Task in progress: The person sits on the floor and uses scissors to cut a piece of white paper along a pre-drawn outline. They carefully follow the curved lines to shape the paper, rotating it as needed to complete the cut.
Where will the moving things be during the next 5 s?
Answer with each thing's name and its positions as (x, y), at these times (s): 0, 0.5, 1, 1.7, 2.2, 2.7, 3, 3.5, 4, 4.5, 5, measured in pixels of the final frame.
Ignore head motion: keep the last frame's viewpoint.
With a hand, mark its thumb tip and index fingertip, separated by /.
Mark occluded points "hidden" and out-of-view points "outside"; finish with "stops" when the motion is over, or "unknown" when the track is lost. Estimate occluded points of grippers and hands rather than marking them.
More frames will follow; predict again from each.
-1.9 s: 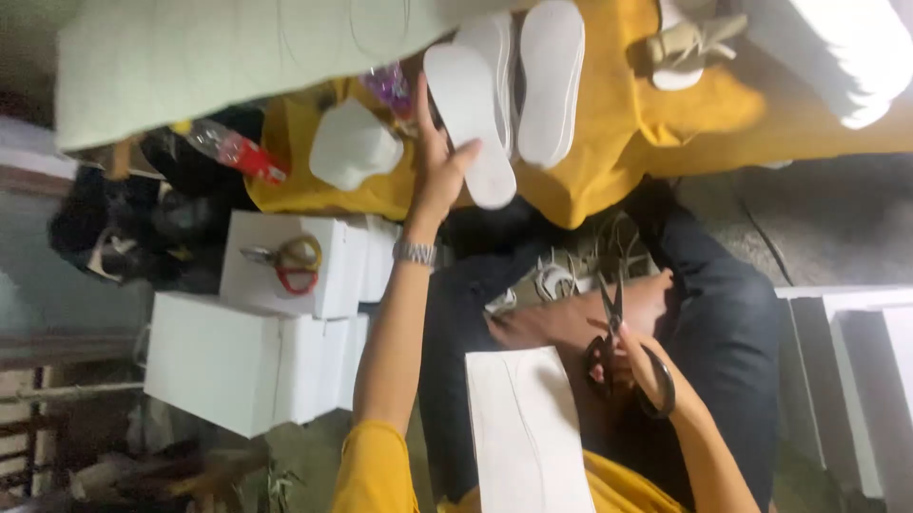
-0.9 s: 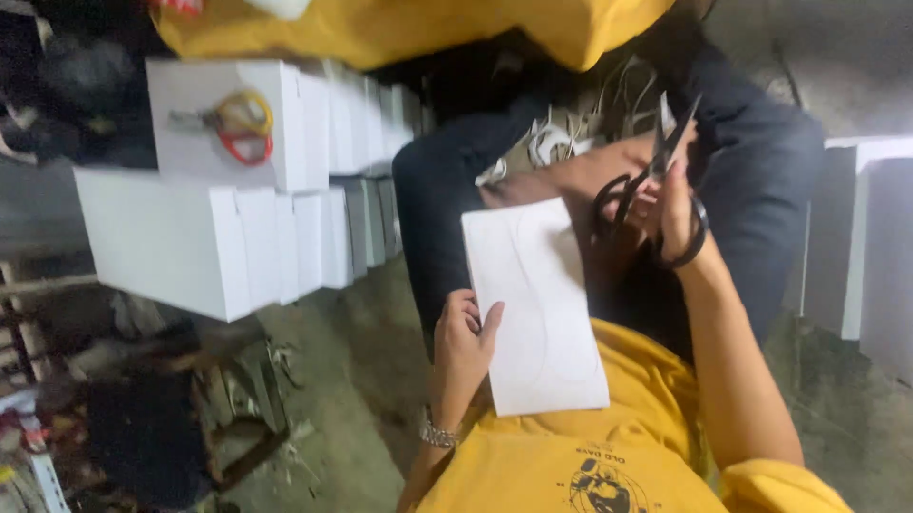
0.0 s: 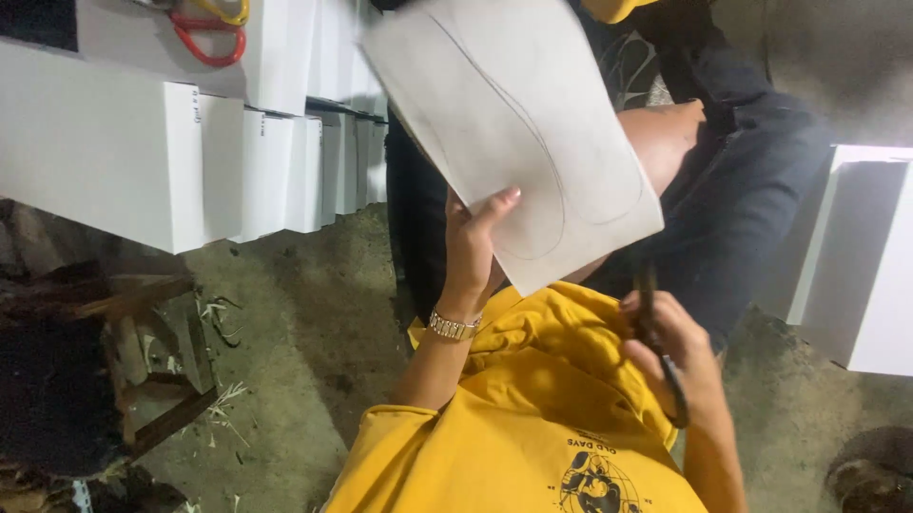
large black-handled scissors: (653, 339) (617, 326) (610, 319) (618, 310) (623, 309) (630, 311) (621, 306) (627, 313) (629, 313) (631, 313) (637, 316)
white sheet with drawn sole outlines: (516, 135) (490, 131) (494, 132) (508, 135) (530, 146) (549, 152) (552, 152) (560, 149) (556, 153) (564, 157) (568, 161)
left hand: (515, 192)/(494, 167) (562, 244)/(559, 221) (567, 244)/(540, 212) (585, 250)/(565, 201) (594, 250)/(560, 204) (589, 262)/(557, 212) (571, 250)/(549, 207) (577, 232)/(554, 209) (576, 232)/(554, 212) (580, 238)/(560, 219) (576, 241)/(556, 226)
right hand: (625, 344)/(619, 313) (583, 339)/(586, 302) (575, 331)/(589, 318) (579, 322)/(597, 310) (587, 313)/(615, 314) (589, 312)/(621, 311) (584, 307)/(614, 306) (591, 320)/(619, 324) (594, 314)/(619, 325) (596, 311)/(616, 316) (599, 319)/(634, 325)

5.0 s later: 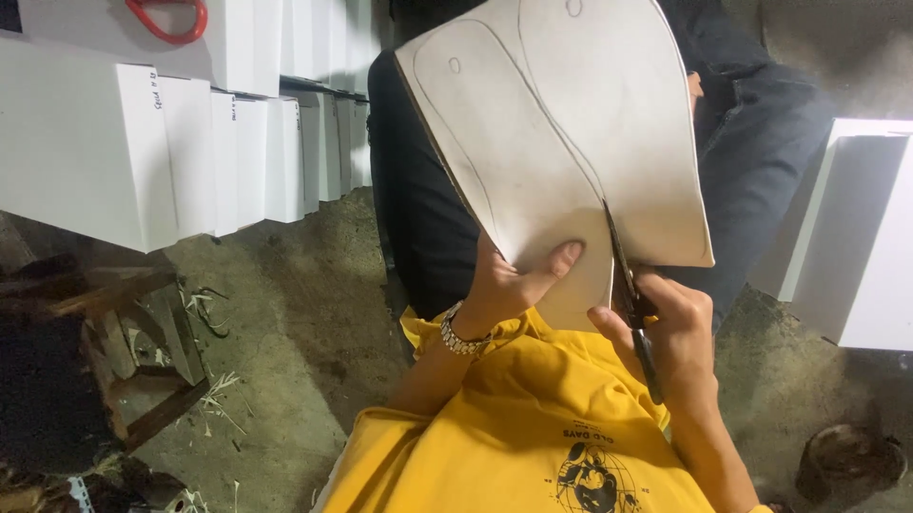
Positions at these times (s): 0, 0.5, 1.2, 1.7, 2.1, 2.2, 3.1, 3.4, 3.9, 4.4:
white sheet with drawn sole outlines: (564, 150) (577, 156) (580, 161) (589, 166) (587, 170) (589, 170) (600, 193) (598, 192) (589, 196) (585, 202)
left hand: (570, 231)/(549, 214) (565, 235)/(546, 219) (568, 224)/(560, 217) (574, 247)/(567, 227) (572, 248)/(564, 235) (556, 235)/(547, 231) (579, 239)/(575, 255) (577, 242)/(573, 260) (564, 200)/(548, 219) (555, 214)/(548, 217)
right hand: (593, 309)/(628, 314) (596, 313)/(629, 307) (591, 321)/(624, 310) (595, 326)/(626, 311) (596, 322)/(626, 315) (598, 325)/(627, 316) (586, 328)/(628, 305) (592, 315)/(620, 302) (581, 321)/(615, 307) (575, 323)/(613, 306)

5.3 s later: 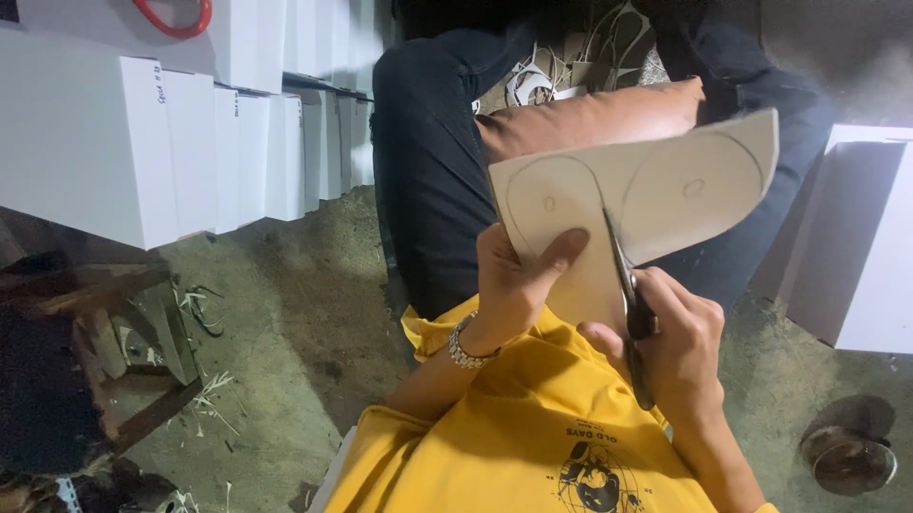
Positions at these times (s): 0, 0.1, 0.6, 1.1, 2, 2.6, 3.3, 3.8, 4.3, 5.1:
large black-handled scissors: (632, 309) (635, 309) (632, 305) (631, 310) (649, 326) (648, 330) (657, 335) (667, 333) (670, 331) (657, 320)
white sheet with drawn sole outlines: (592, 221) (593, 225) (589, 225) (585, 239) (595, 258) (596, 264) (588, 276) (588, 276) (589, 275) (554, 244)
left hand: (583, 223)/(580, 237) (590, 229)/(587, 239) (577, 235)/(575, 216) (574, 225)/(575, 214) (595, 264)/(591, 233) (591, 288)/(591, 252) (594, 302)/(590, 291) (603, 320)/(608, 305) (605, 319)/(612, 315) (588, 299)/(585, 268)
right hand: (585, 324)/(626, 304) (583, 321)/(631, 304) (584, 315)/(622, 301) (583, 325)/(619, 309) (599, 348)/(641, 311) (597, 353)/(653, 336) (604, 363)/(677, 351) (615, 368)/(667, 326) (613, 372)/(666, 323) (599, 339)/(637, 306)

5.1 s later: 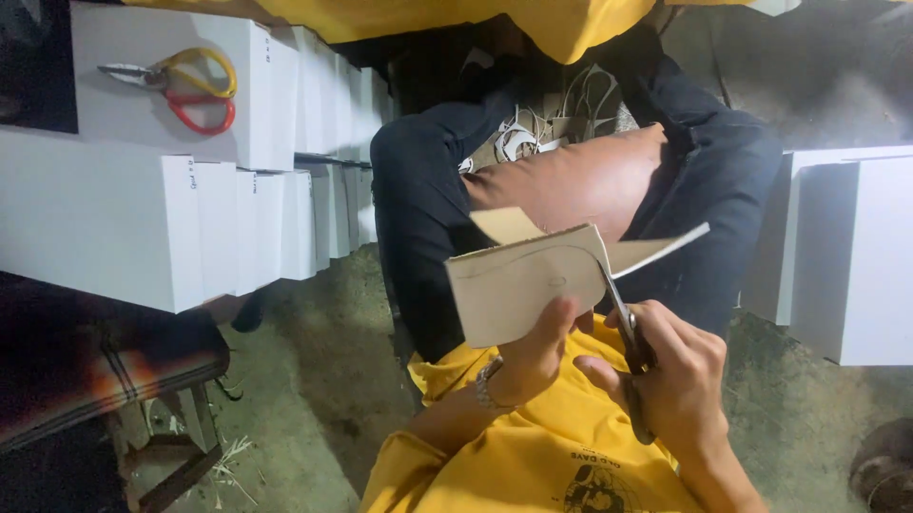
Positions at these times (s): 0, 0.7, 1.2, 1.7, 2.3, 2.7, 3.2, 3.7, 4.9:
large black-handled scissors: (631, 342) (631, 346) (633, 347) (631, 348) (645, 348) stops
white sheet with drawn sole outlines: (535, 281) (510, 303) (509, 298) (497, 283) (498, 266) (485, 234) (500, 228) (505, 233) (485, 222)
left hand: (571, 329)/(565, 301) (585, 310)/(579, 306) (567, 306)/(586, 313) (575, 322)/(551, 275) (544, 271)/(583, 295) (547, 291)/(575, 296) (562, 317)/(573, 282) (565, 321)/(582, 296) (556, 306)/(553, 290)
right hand: (578, 363)/(615, 332) (580, 371)/(623, 346) (585, 371)/(630, 350) (582, 369)/(635, 356) (590, 369)/(639, 345) (592, 381)/(646, 351) (593, 383)/(652, 362) (591, 380)/(649, 364) (592, 386)/(662, 366)

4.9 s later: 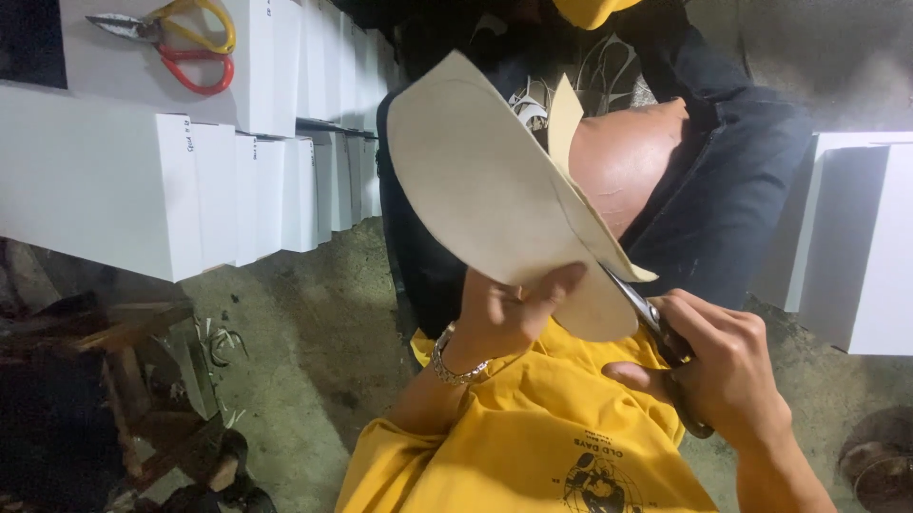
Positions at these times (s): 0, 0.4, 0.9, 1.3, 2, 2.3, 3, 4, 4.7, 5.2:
large black-handled scissors: (662, 335) (659, 335) (659, 337) (651, 336) (644, 330) (639, 327) (648, 320) (655, 316) (670, 318) (679, 324)
white sheet with drawn sole outlines: (499, 197) (504, 201) (525, 200) (502, 198) (507, 203) (507, 203) (529, 195) (568, 168) (566, 177) (576, 189)
left hand: (570, 286)/(570, 269) (571, 297)/(572, 276) (587, 304)/(562, 242) (575, 266)/(547, 237) (582, 276)/(544, 234) (583, 276)/(543, 233) (591, 278)/(577, 264) (576, 235)/(551, 190) (613, 245)/(565, 202) (617, 263)/(550, 207)
right hand: (608, 368)/(681, 351) (604, 359)/(678, 348) (604, 362)/(668, 343) (597, 372)/(658, 343) (594, 360)/(646, 333) (587, 357)/(634, 325) (603, 367)/(653, 330) (597, 352)/(649, 322) (611, 348)/(660, 316) (618, 345)/(686, 328)

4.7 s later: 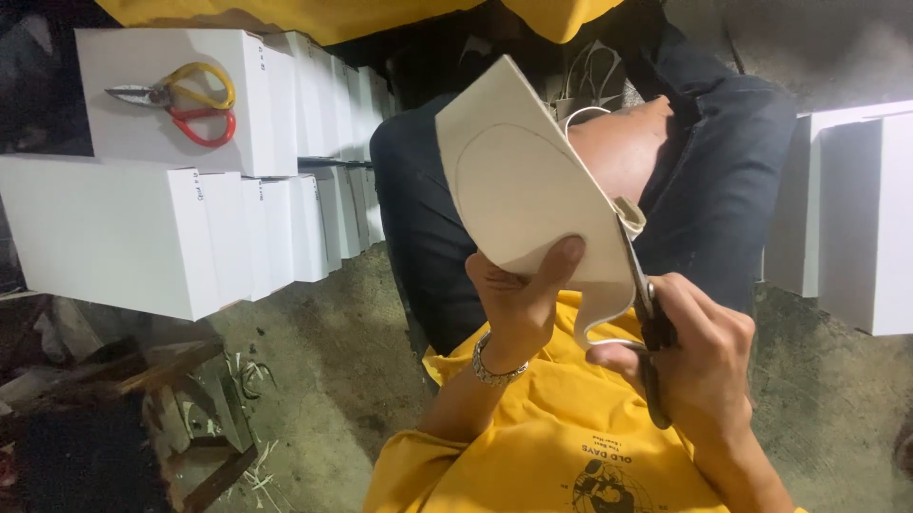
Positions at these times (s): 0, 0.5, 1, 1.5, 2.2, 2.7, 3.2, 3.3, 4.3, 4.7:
large black-handled scissors: (649, 319) (657, 324) (649, 328) (668, 337) (638, 323) (645, 315) (644, 319) (644, 319) (639, 326) (642, 330)
white sheet with drawn sole outlines: (531, 192) (544, 202) (547, 222) (546, 240) (537, 239) (558, 237) (555, 242) (560, 243) (562, 259) (561, 260)
left hand: (581, 253)/(535, 215) (589, 270)/(523, 221) (581, 278)/(513, 231) (581, 294)/(528, 243) (559, 278)/(504, 239) (586, 288)/(543, 244) (581, 273)/(545, 238) (583, 278)/(552, 241) (575, 286)/(555, 258) (571, 288)/(561, 274)
right hand: (592, 353)/(643, 317) (597, 349)/(668, 327) (591, 352)/(653, 338) (614, 382)/(646, 340) (600, 365)/(613, 315) (595, 334)/(645, 328) (588, 343)/(636, 324) (588, 344)/(639, 323) (582, 355)/(646, 341) (584, 351)/(643, 340)

